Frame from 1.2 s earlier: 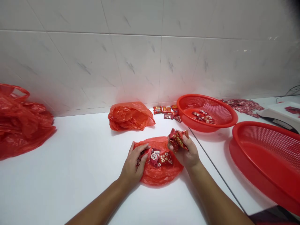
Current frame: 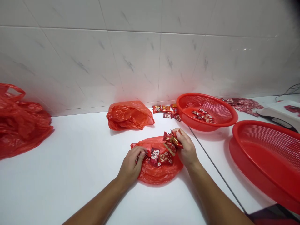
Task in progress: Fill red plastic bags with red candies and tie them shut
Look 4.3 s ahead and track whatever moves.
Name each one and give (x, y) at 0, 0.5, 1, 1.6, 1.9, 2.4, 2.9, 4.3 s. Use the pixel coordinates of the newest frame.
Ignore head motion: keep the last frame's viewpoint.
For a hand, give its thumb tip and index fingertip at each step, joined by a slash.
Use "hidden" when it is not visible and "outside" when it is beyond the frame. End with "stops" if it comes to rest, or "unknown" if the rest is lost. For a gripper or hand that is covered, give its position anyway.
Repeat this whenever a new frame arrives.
red plastic bag: (157, 163) (157, 163) (158, 165) (159, 166) (158, 163) (157, 162) (155, 160) (165, 164)
handful of red wrapped candies: (172, 142) (168, 147) (163, 154) (160, 157) (159, 157) (158, 156) (155, 153) hidden
left hand: (144, 152)/(145, 157) (144, 154)/(145, 160) (144, 155)/(145, 159) (148, 158)/(146, 142) (137, 150)/(135, 145) (131, 143)/(130, 149) (126, 136)/(125, 135) (152, 132)/(153, 110)
right hand: (176, 131)/(172, 137) (168, 138)/(166, 139) (157, 150)/(156, 142) (158, 148)/(155, 139) (175, 136)/(175, 128) (179, 133)/(178, 134) (188, 128)/(189, 137) (144, 132)/(162, 143)

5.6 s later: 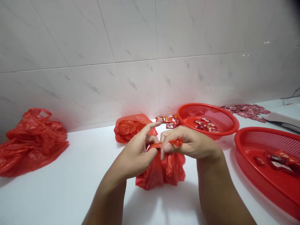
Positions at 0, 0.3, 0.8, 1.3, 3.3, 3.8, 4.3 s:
red plastic bag: (161, 167) (153, 158) (161, 158) (147, 147) hidden hidden hidden
left hand: (157, 149)/(162, 125) (148, 130)/(157, 122) (151, 133)/(154, 131) (123, 130)/(125, 132) unknown
right hand: (161, 150)/(163, 161) (159, 138)/(154, 139) (153, 133)/(149, 135) (172, 120)/(179, 131) (247, 149)/(224, 155) unknown

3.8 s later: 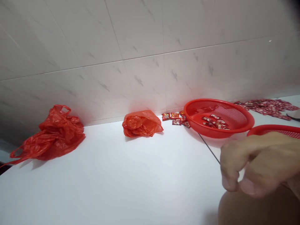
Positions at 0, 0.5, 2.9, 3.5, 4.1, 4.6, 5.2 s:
red plastic bag: hidden hidden (177, 160) (166, 143) (165, 141) (163, 140) (163, 144)

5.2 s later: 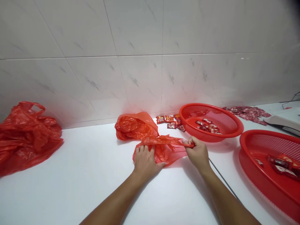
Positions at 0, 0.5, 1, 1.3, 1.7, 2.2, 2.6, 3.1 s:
red plastic bag: (160, 150) (165, 151) (170, 152) (169, 154) (169, 156) (168, 156) (167, 154) (167, 161)
left hand: (165, 162)/(154, 147) (160, 160)/(160, 154) (169, 170)/(159, 153) (162, 155)/(156, 159) (156, 161)/(157, 149) (157, 161)/(157, 149) (156, 160)/(157, 149) (157, 175)/(162, 158)
right hand: (183, 140)/(192, 147) (154, 173)/(150, 175) unknown

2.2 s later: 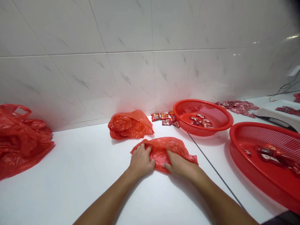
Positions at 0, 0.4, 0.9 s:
left hand: (151, 159)/(152, 147) (151, 158)/(152, 147) (151, 172)/(156, 156)
right hand: (166, 164)/(164, 157) (168, 155)/(162, 153) (172, 173)/(165, 141)

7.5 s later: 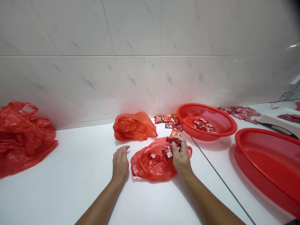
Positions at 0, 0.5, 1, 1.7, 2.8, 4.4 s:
red plastic bag: (155, 161) (155, 161) (155, 161) (155, 161) (158, 163) (155, 146)
handful of red wrapped candies: (172, 145) (171, 145) (192, 144) (161, 153) (158, 160) hidden
left hand: (122, 148)/(130, 147) (123, 147)/(130, 147) (124, 148)/(131, 148) (125, 148)/(132, 148) (131, 152)/(136, 157) (120, 108)/(126, 106)
right hand: (173, 142)/(172, 138) (173, 144)/(171, 138) (194, 142)/(197, 138) (165, 154)/(157, 148) (172, 148)/(170, 153) (183, 133)/(185, 116)

